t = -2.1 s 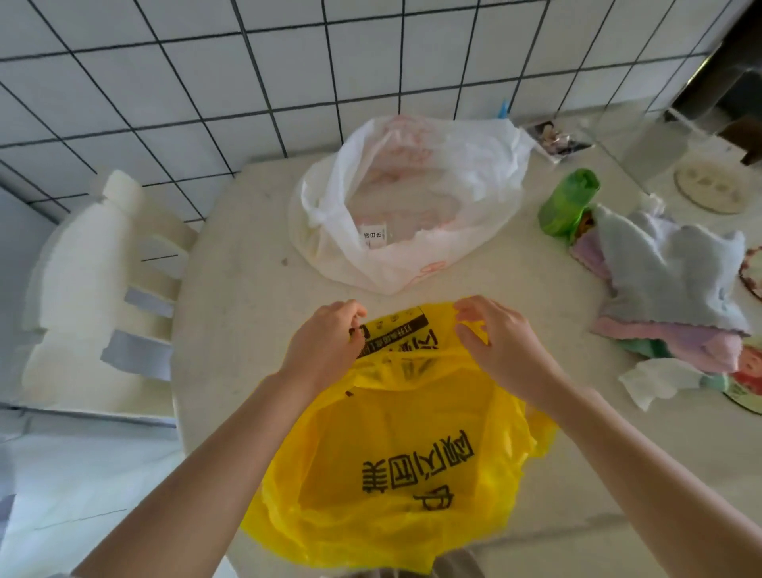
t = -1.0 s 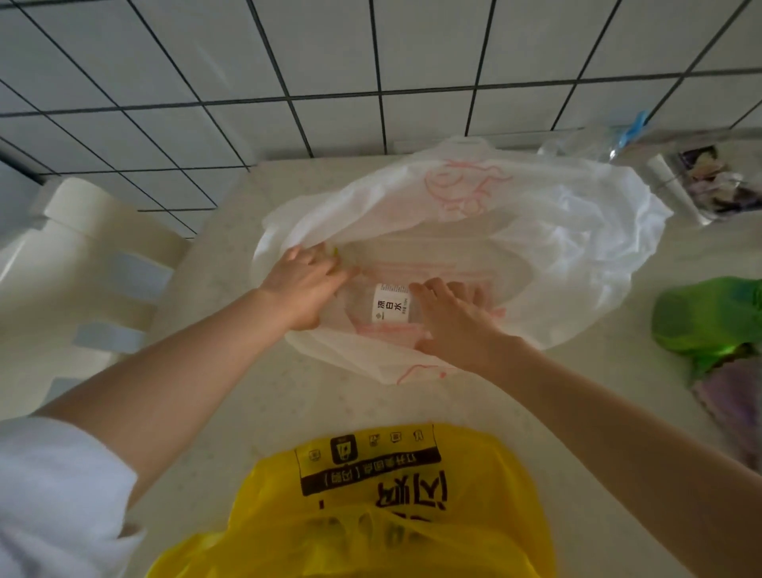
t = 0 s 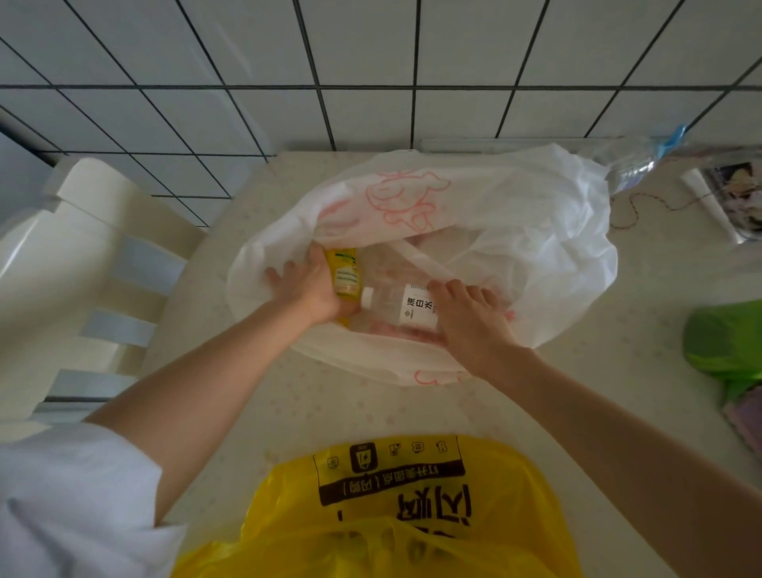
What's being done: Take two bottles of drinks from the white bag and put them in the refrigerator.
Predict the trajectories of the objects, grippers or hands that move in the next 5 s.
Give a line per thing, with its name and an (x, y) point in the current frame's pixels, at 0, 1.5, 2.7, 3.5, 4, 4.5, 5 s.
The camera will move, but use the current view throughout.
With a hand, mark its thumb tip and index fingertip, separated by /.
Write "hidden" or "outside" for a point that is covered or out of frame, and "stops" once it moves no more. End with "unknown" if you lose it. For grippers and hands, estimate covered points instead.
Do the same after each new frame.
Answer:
yellow-capped drink bottle with yellow label: (343, 277) (395, 284) hidden hidden hidden hidden hidden
clear water bottle with white cap and label: (426, 310) (517, 338) outside hidden hidden hidden hidden
left hand: (360, 309)/(316, 248) (413, 309)/(376, 269) outside unknown
right hand: (439, 327)/(435, 288) (482, 367)/(520, 318) outside unknown

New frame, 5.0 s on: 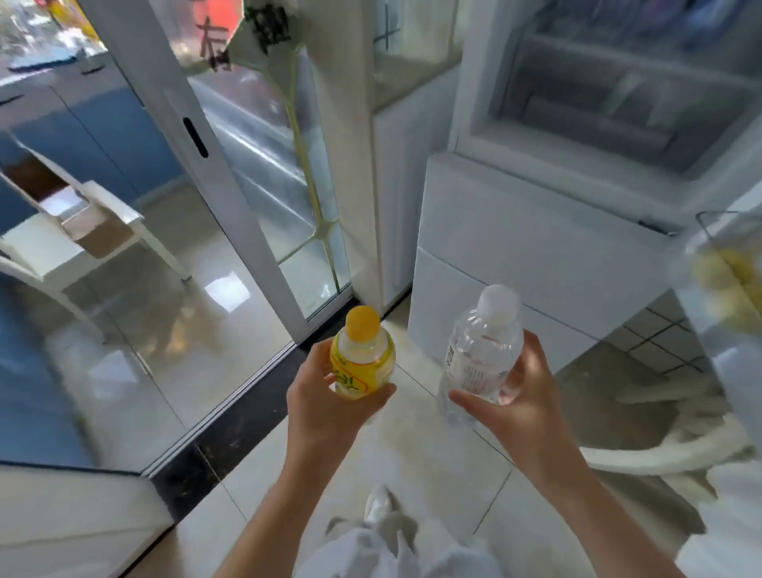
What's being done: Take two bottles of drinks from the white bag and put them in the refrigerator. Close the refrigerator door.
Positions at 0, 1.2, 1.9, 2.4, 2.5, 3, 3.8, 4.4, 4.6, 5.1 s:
yellow-capped drink bottle with yellow label: (361, 361) outside outside outside outside outside stops
clear water bottle with white cap and label: (481, 354) outside outside stops
left hand: (396, 392)/(353, 347) outside outside outside outside (604, 2)/outside (540, 106)/(556, 85) (539, 276)/(558, 267) (592, 332)/(615, 328) outside
right hand: (446, 401)/(485, 329) (610, 11)/outside outside outside outside outside (610, 95)/(630, 79) (653, 266)/(681, 252) outside outside

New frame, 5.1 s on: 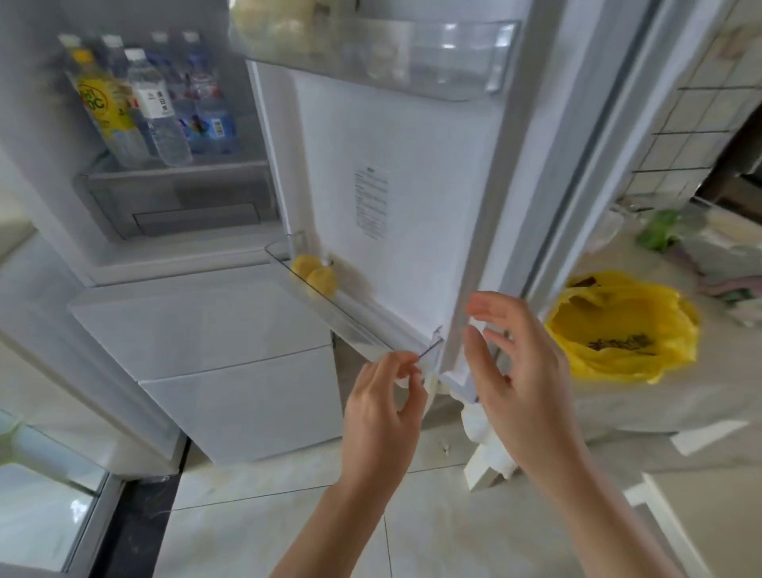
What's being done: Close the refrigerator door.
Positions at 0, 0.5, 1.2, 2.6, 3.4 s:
white refrigerator door: (429, 179) (423, 173) (381, 196) (160, 142) (182, 122)
left hand: (418, 374)/(421, 367) (512, 356)/(491, 300) (451, 391)/(424, 350) outside outside
right hand: (470, 326)/(469, 301) (572, 280)/(590, 246) (512, 313)/(501, 289) outside (38, 207)/outside

